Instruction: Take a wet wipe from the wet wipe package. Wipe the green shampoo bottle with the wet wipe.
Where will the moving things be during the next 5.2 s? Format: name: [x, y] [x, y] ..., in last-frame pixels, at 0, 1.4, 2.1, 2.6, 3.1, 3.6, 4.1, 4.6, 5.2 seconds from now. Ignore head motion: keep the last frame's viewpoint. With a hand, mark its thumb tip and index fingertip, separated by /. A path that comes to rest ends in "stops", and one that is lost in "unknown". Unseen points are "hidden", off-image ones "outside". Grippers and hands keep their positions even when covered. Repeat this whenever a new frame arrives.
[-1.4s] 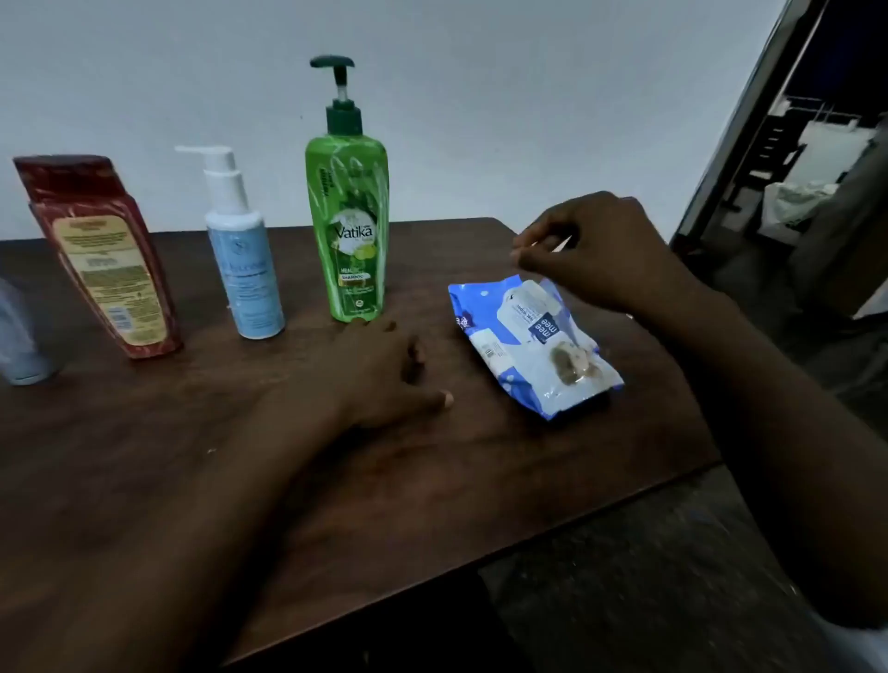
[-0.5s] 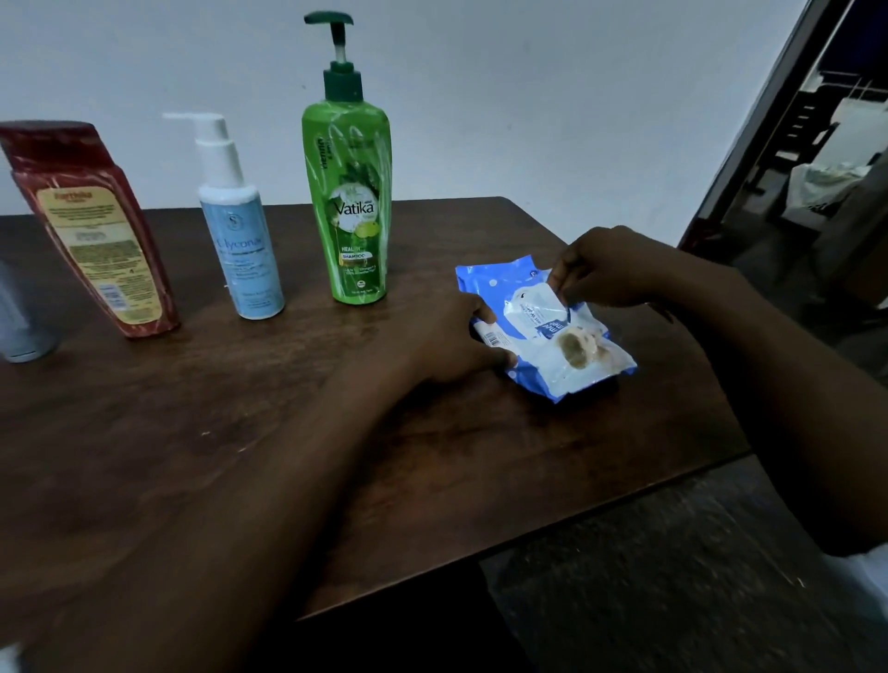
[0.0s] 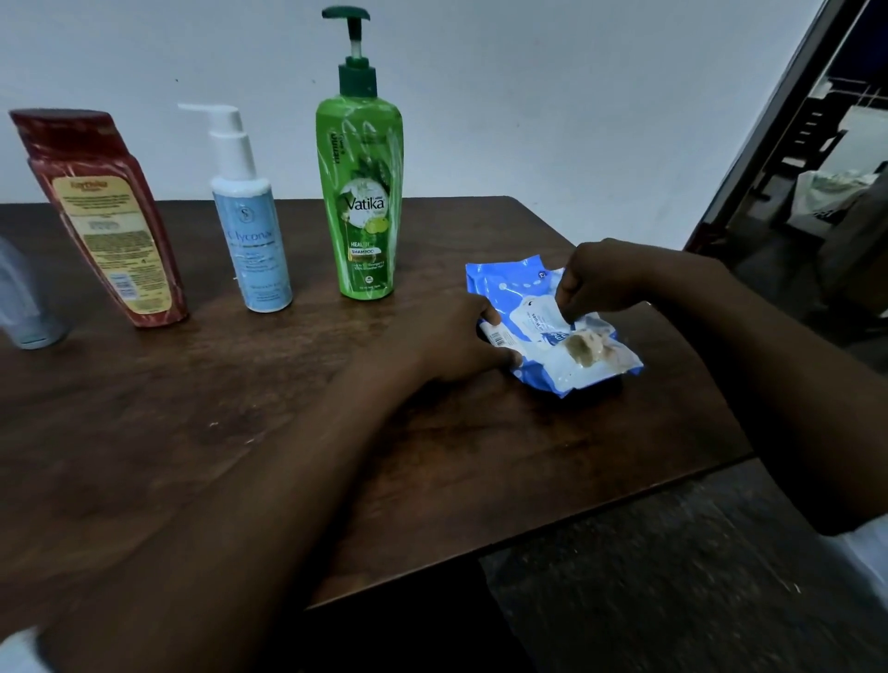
green pump shampoo bottle: [362, 194] [362, 194] [362, 194] [367, 189] [267, 238] [264, 292] stops
white wet wipe: hidden [333, 330] [354, 295] [356, 289] [378, 174] [303, 187] [240, 204] [274, 300] [266, 275]
blue and white wet wipe package: [555, 327] [525, 326] stops
left hand: [521, 357]/[496, 319] [322, 317]/[309, 293] [344, 75]/[307, 36] [376, 90]/[377, 91] [222, 3]/[256, 60] [201, 97]/[230, 142] [208, 104]/[233, 125] [184, 115]/[205, 120] [175, 100]/[223, 127]
right hand: [564, 317]/[570, 315] [345, 326]/[342, 310] [359, 306]/[350, 277] [362, 297]/[353, 262] [399, 159]/[379, 135] [311, 185]/[278, 128] [273, 185]/[254, 143] [310, 287]/[273, 270] [299, 249]/[260, 238]

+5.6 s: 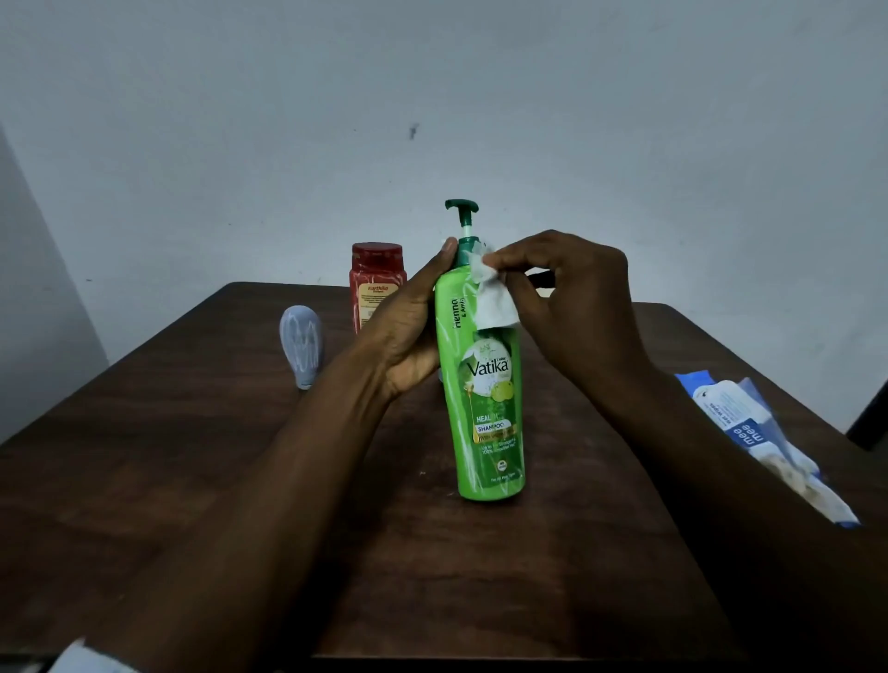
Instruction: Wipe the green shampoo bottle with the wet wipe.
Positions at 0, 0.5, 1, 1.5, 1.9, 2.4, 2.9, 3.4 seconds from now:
green pump shampoo bottle: [480, 372] [478, 340] [485, 372] [469, 374] [478, 344] [476, 388] [479, 373] [475, 374]
white wet wipe: [493, 293] [432, 379] [490, 304] [456, 349] [457, 373] [439, 300] [467, 453] [456, 370]
left hand: [461, 250]/[496, 258] [460, 249]/[498, 273] [466, 250]/[503, 265] [452, 251]/[489, 275] [458, 252]/[489, 272] [465, 278]/[487, 289] [457, 257]/[485, 274] [457, 255]/[489, 278]
right hand: [516, 266]/[492, 257] [442, 388]/[425, 381] [517, 284]/[490, 266] [475, 380]/[460, 356] [482, 392]/[463, 375] [458, 318]/[443, 303] [495, 490]/[464, 465] [481, 376]/[462, 365]

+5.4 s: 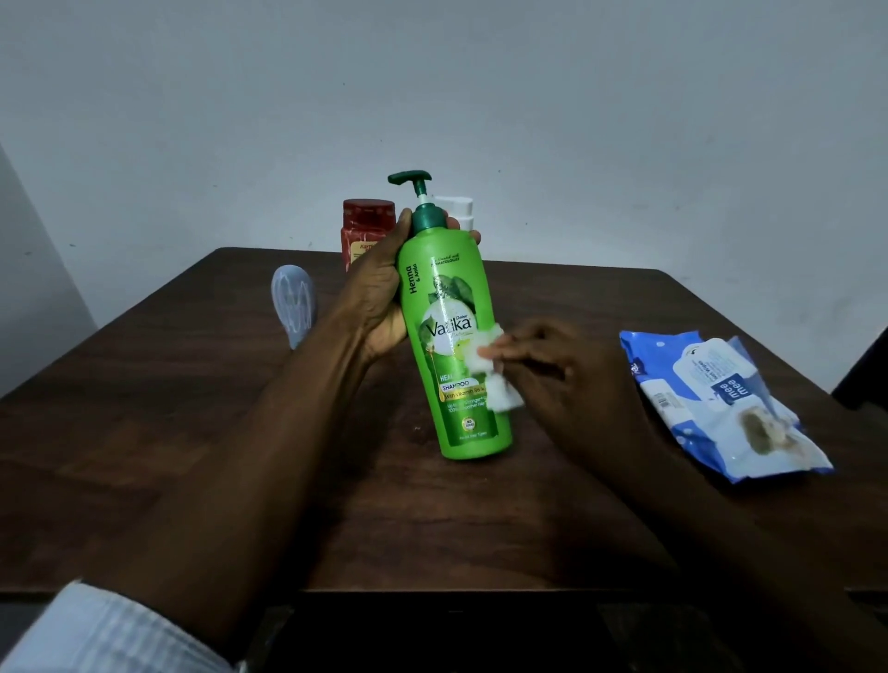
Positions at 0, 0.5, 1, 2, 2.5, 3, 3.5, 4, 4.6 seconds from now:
green pump shampoo bottle: [452, 333] [451, 334] [449, 334] [463, 339] [490, 346] [507, 345] [516, 342] [520, 341] [533, 362]
white wet wipe: [491, 368] [474, 319] [504, 457] [493, 371] [500, 254] [498, 259] [534, 257] [542, 269] [549, 252]
right hand: [509, 362]/[488, 342] [490, 311]/[479, 290] [524, 446]/[505, 432] [510, 359]/[493, 343] [521, 226]/[507, 207] [529, 259]/[513, 228] [553, 235]/[536, 217] [566, 233]/[544, 219] [573, 244]/[545, 228]

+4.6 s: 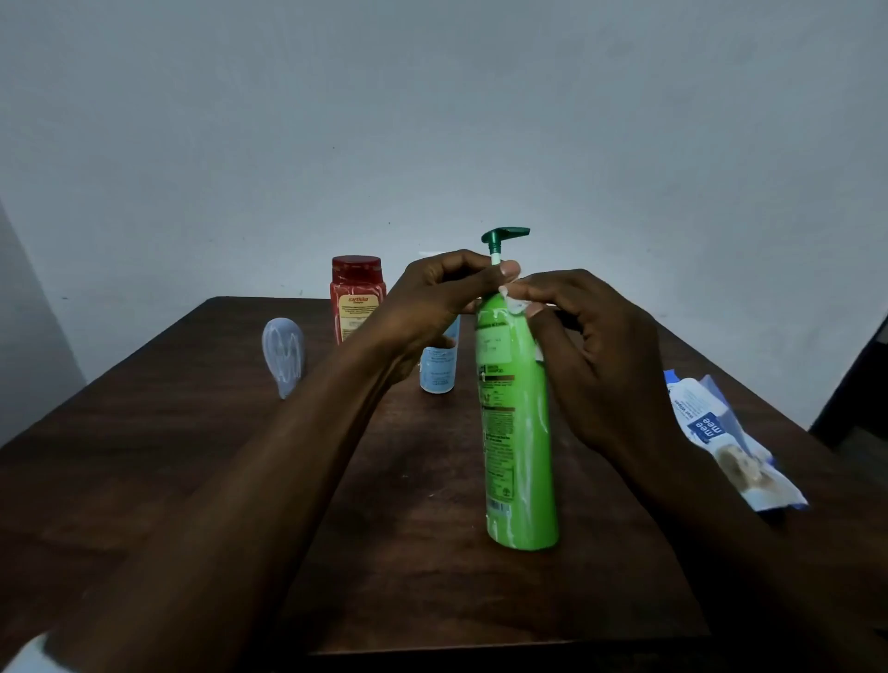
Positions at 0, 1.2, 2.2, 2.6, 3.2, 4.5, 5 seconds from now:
white wet wipe: [522, 308] [540, 451] [541, 436] [542, 430] [520, 390] [479, 354] [481, 330]
left hand: [517, 269]/[510, 284] [495, 276]/[478, 284] [486, 288]/[486, 283] [500, 282]/[493, 282] [480, 280]/[481, 287] [509, 269]/[501, 278] [497, 273]/[488, 281]
right hand: [543, 301]/[517, 287] [554, 460]/[533, 440] unknown

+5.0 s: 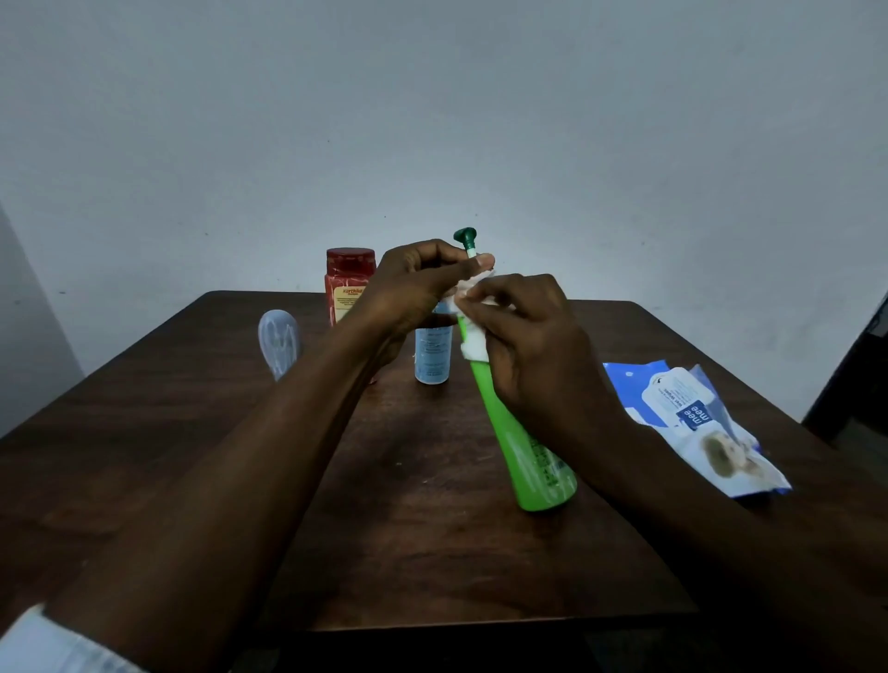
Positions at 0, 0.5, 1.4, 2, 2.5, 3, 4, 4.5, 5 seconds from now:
green pump shampoo bottle: [499, 405] [517, 387] [529, 385] [497, 364] [499, 373] [488, 371] [484, 374] stops
white wet wipe: [472, 319] [501, 316] [502, 318] [488, 423] [510, 352] [500, 452] [501, 476] [533, 477] [532, 464]
left hand: [487, 264]/[479, 272] [504, 252]/[491, 256] [542, 251]/[518, 254] [497, 251]/[484, 260] [494, 251]/[496, 251] [474, 254]/[478, 255] [465, 258]/[473, 260] [457, 260]/[461, 256] [458, 260]/[464, 255]
right hand: [497, 331]/[469, 295] [510, 300]/[487, 266] [521, 298]/[500, 277] [512, 445]/[483, 432] [522, 340]/[504, 322] [518, 472]/[490, 464] [518, 482]/[494, 486] [547, 463]/[531, 458] [554, 457]/[534, 453]

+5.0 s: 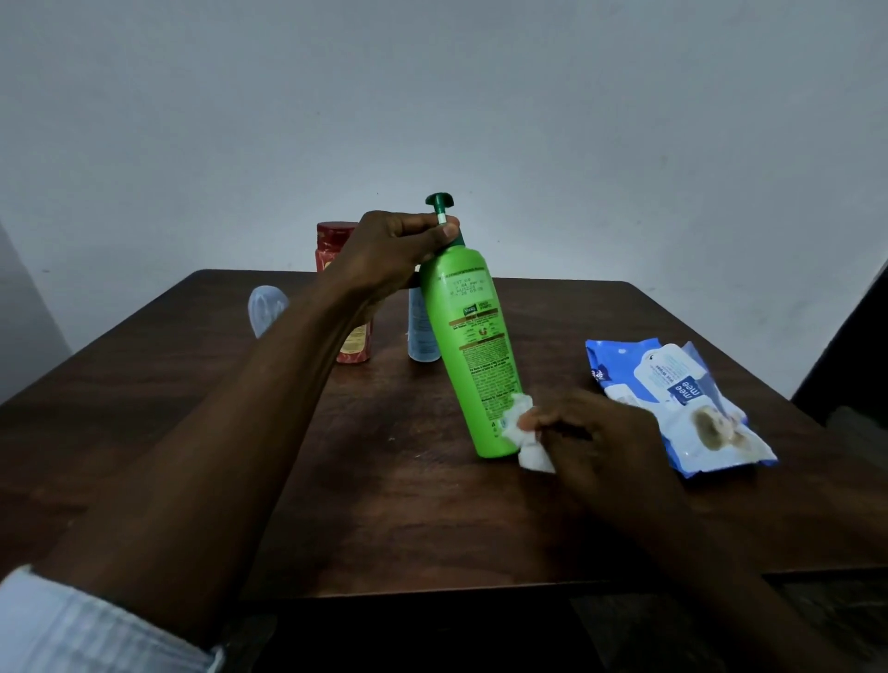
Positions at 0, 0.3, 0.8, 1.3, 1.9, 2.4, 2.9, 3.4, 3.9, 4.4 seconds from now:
green pump shampoo bottle: [473, 344] [471, 348] [471, 363] [474, 368] [473, 365] [454, 374] [476, 369] [480, 376] [474, 385] [460, 407]
white wet wipe: [524, 433] [536, 439] [496, 417] [462, 304] [496, 398] [435, 312] [491, 300] [502, 298] [493, 315] [468, 320]
left hand: [452, 230]/[458, 225] [447, 234]/[452, 228] [459, 239]/[467, 232] [460, 239]/[467, 231] [460, 238]/[469, 227] [455, 239]/[462, 230] [463, 237]/[472, 226] [466, 238]/[494, 219] [449, 252]/[492, 224] [465, 352]/[458, 228]
right hand: [546, 426]/[526, 422] [542, 422]/[532, 414] [515, 413]/[492, 401] [478, 305]/[458, 286] [511, 400]/[494, 377] [458, 350]/[431, 328] [507, 287]/[495, 263] [505, 286]/[492, 270] [497, 301]/[503, 266] [483, 324]/[488, 285]

